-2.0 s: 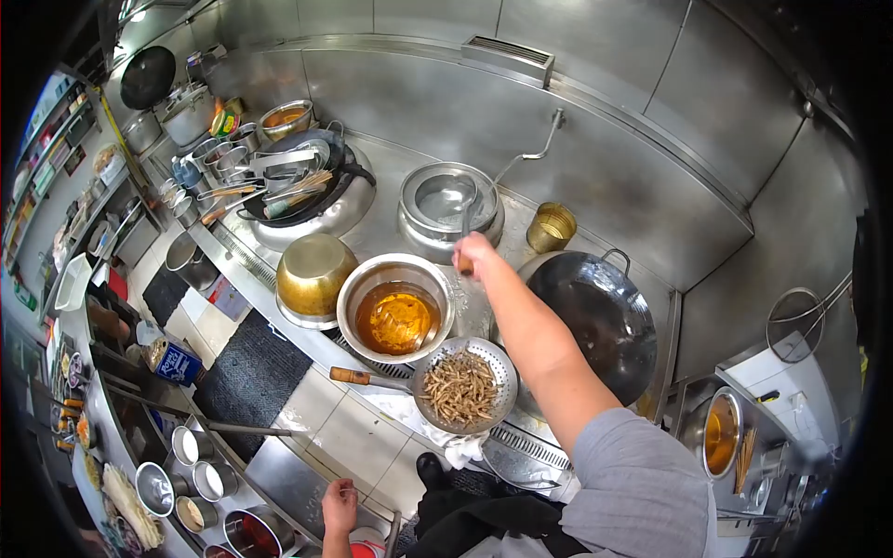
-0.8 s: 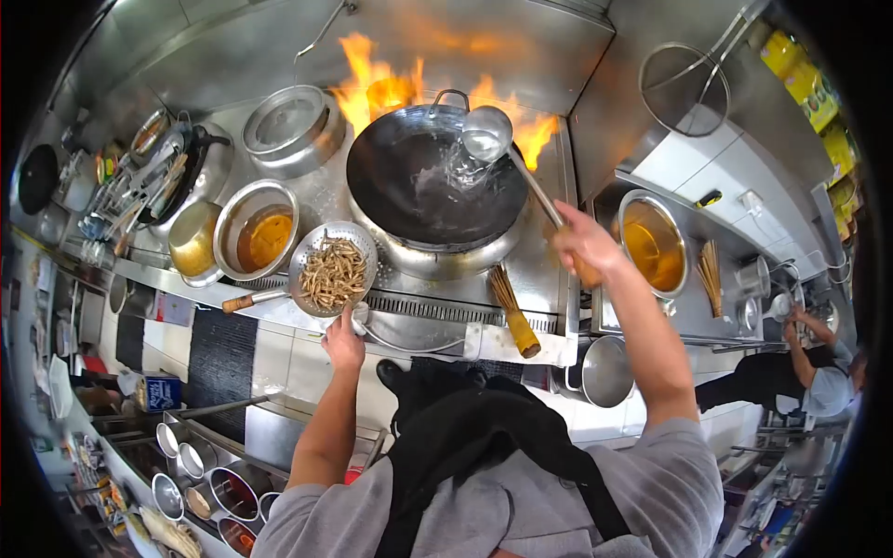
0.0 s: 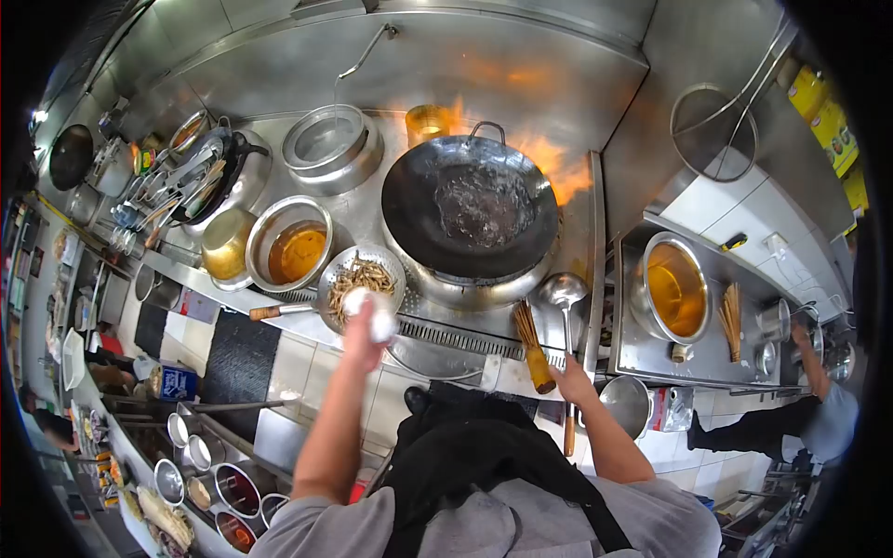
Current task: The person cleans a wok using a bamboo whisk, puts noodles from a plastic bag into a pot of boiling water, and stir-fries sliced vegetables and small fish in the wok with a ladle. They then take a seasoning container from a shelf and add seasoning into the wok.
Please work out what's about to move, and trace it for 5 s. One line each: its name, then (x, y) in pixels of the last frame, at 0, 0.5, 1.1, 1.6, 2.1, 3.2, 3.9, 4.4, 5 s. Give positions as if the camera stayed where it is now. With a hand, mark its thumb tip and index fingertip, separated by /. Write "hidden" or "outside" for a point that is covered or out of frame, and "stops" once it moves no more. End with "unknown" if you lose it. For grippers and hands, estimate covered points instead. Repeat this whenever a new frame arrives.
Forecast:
bamboo whisk with yellow handle: (533, 347) (575, 309) (421, 229) (432, 212) (433, 202) (450, 184) (476, 172) (518, 180) (448, 251)
white cloth: (371, 314) (426, 284) (409, 260) (392, 246) stops
left hand: (366, 298)/(377, 297) (422, 266)/(436, 274) (421, 260)/(412, 256) (406, 242)/(399, 243) (408, 249)/(386, 247) stops
right hand: (547, 375)/(568, 351) (567, 350)/(575, 308) (433, 240)/(432, 220) (441, 229)/(446, 210) (436, 208)/(443, 201) (462, 204)/(463, 184) (480, 187)/(485, 173) (528, 189)/(527, 174) (458, 257)/(452, 239)

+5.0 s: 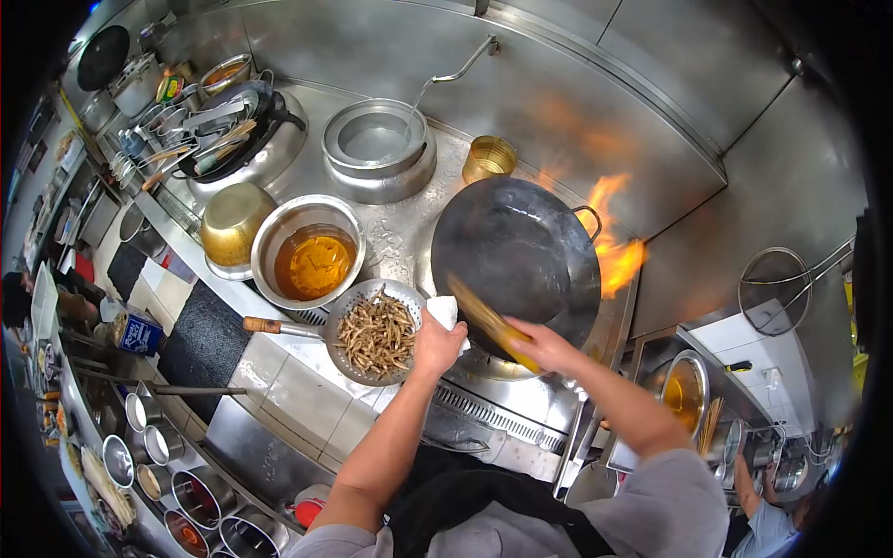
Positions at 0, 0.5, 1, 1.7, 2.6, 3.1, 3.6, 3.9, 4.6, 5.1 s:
long steel ladle with wooden handle: (575, 432) (575, 432) (575, 432) (575, 432) (575, 432) (575, 432) (575, 432) (575, 432) (575, 432) (606, 484)
black wok: (515, 268) (518, 267) (519, 278) (588, 293) (519, 274) stops
bamboo whisk with yellow handle: (493, 324) (489, 290) (621, 407) (611, 375) (586, 247) (578, 269) (570, 292) (562, 254) (581, 409) (547, 431)
white cloth: (445, 315) (440, 303) (436, 288) (555, 340) (464, 336) (475, 339) (474, 339) (476, 341) (371, 400) (379, 385)
left hand: (464, 324)/(431, 309) (462, 308)/(451, 301) (457, 324)/(448, 296) (577, 383)/(567, 350) (482, 347)/(474, 334) (491, 339)/(476, 332) (488, 345)/(479, 334) (488, 347)/(477, 334) (368, 416)/(371, 394) (376, 406)/(367, 376)
right hand: (511, 343)/(506, 318) (508, 313)/(515, 288) (623, 431)/(630, 416) (623, 398)/(616, 387) (576, 248)/(585, 248) (657, 261)/(666, 265) (574, 315)/(580, 302) (553, 270)/(562, 272) (578, 430)/(591, 415) (542, 508)/(556, 500)

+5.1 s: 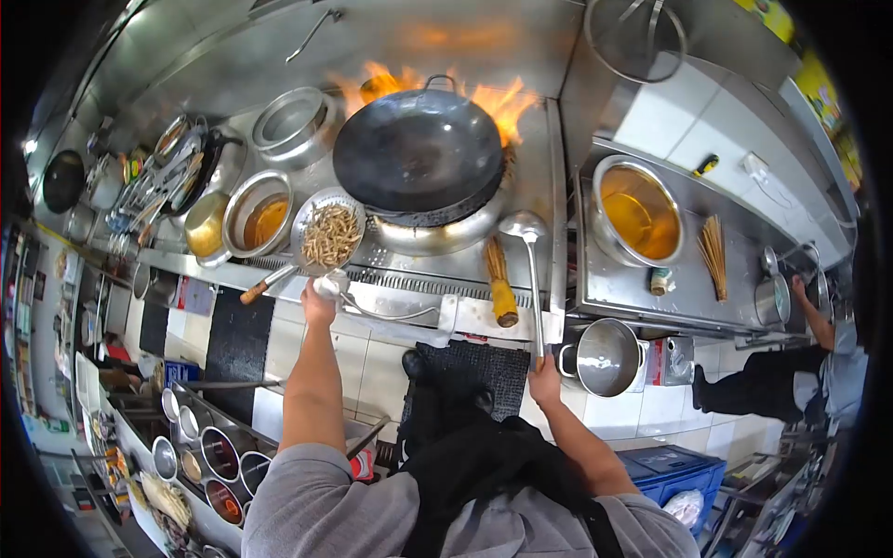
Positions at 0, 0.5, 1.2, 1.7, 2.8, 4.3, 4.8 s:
long steel ladle with wooden handle: (534, 286) (668, 279) (590, 202) (474, 154) (429, 180) (412, 223) (286, 239)
left hand: (328, 300)/(312, 276) (319, 365)/(306, 345) (302, 403)/(297, 397) (294, 377)/(291, 369) outside (344, 529)/(336, 515) (319, 469)/(316, 450)
right hand: (531, 371)/(544, 359) (625, 395)/(650, 358) (595, 309)/(613, 272) (515, 274)/(528, 225) (457, 204)/(447, 171) (497, 237)/(473, 206) (461, 352)/(465, 351)

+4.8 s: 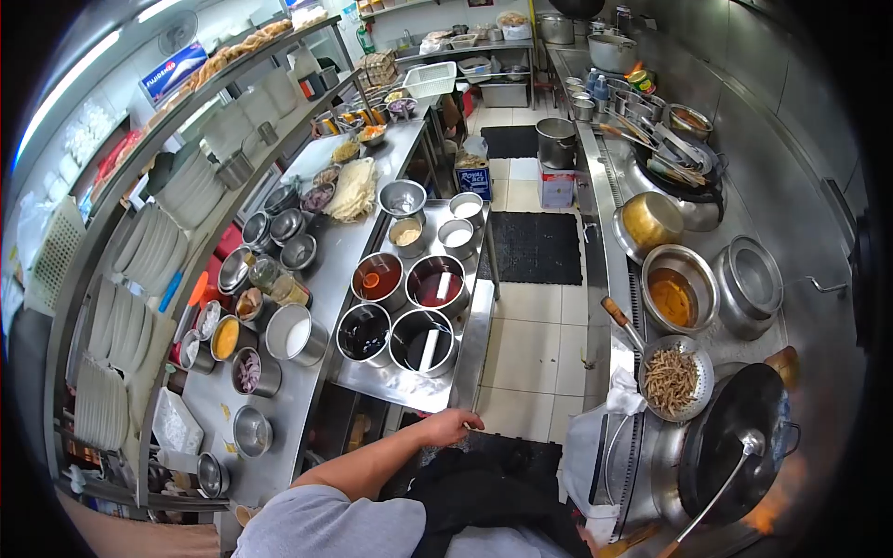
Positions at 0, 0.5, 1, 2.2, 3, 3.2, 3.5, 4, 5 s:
left hand: (461, 432)/(481, 426) (412, 406)/(433, 402) (370, 454)/(381, 449) (330, 490)/(335, 480) (463, 395)/(476, 385) (473, 367)/(488, 358) (486, 257)/(498, 248) (491, 182)/(502, 179) (465, 128)/(466, 128)
right hand: (567, 526)/(565, 526) (534, 490)/(528, 493) (524, 484)/(519, 487) (548, 496)/(544, 499) (557, 382)/(554, 372) (565, 358)/(561, 351) (588, 282)/(586, 278) (597, 229)/(596, 230) (542, 123)/(537, 125)

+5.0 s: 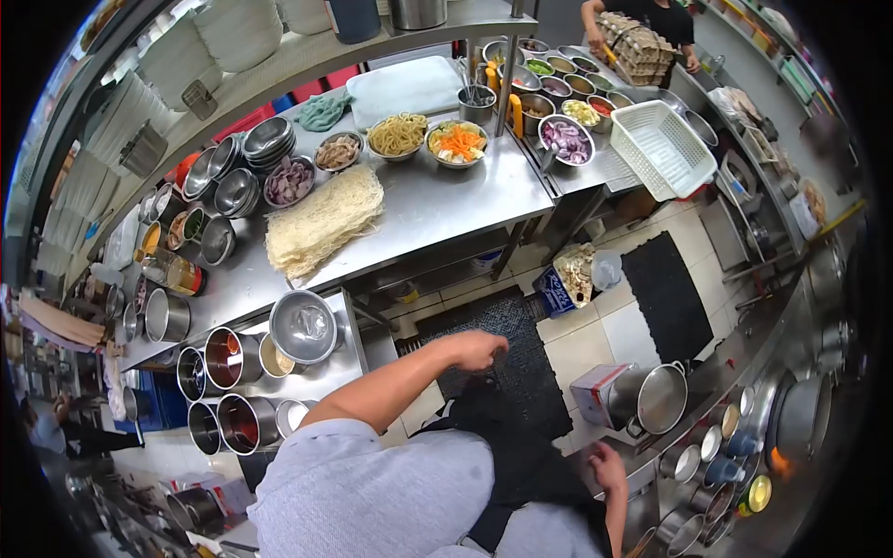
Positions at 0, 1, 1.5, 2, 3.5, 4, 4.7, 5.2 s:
steel vegetable bowl: (289, 183) (289, 183) (271, 171) (280, 390) outside outside outside outside
sliced red onion and red vegetables: (289, 181) (291, 186) (275, 178) (288, 395) outside outside outside outside
left hand: (485, 361)/(503, 351) (270, 201)/(270, 209) (251, 196)/(251, 206) (281, 435)/(292, 442) outside outside outside outside
right hand: (592, 459)/(595, 443) (593, 311)/(590, 306) (569, 248)/(564, 245) (516, 261)/(509, 262) (213, 464)/(210, 463) (160, 485)/(160, 485) outside outside

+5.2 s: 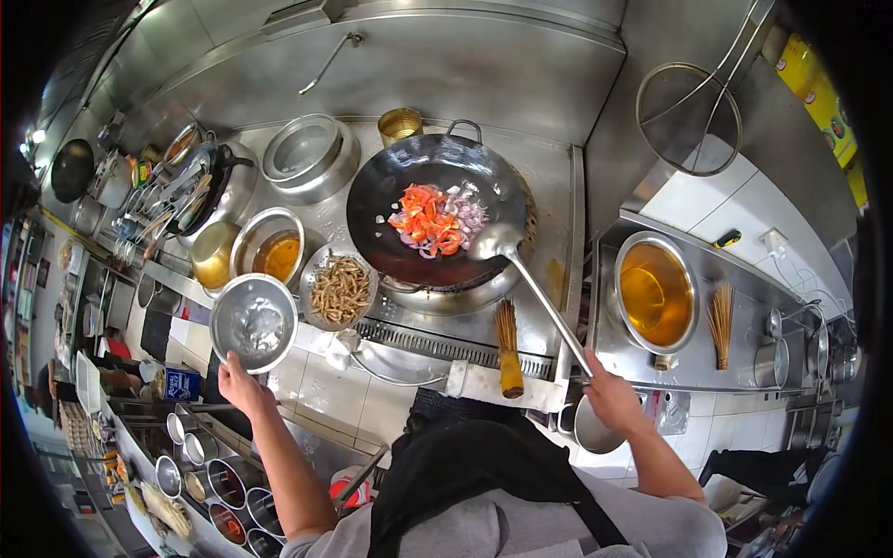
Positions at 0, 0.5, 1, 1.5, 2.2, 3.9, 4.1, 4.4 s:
long steel ladle with wooden handle: (537, 293) (507, 225) (447, 287) (471, 287) (471, 257) hidden (504, 238) (485, 234)
steel vegetable bowl: (254, 324) (263, 367) (279, 393) (295, 401) (320, 449) hidden hidden hidden
sliced red onion and red vegetables: (437, 219) (437, 219) (396, 239) (428, 229) (431, 233) hidden (414, 233) (426, 220)
left hand: (228, 351)/(240, 361) (242, 388)/(246, 389) (255, 408)/(260, 410) (272, 417)/(276, 422) (299, 478)/(309, 494) unknown
right hand: (586, 391)/(589, 346) (489, 298)/(508, 264) (452, 373)/(458, 328) (500, 360)/(502, 321) (510, 325)/(505, 286) unknown

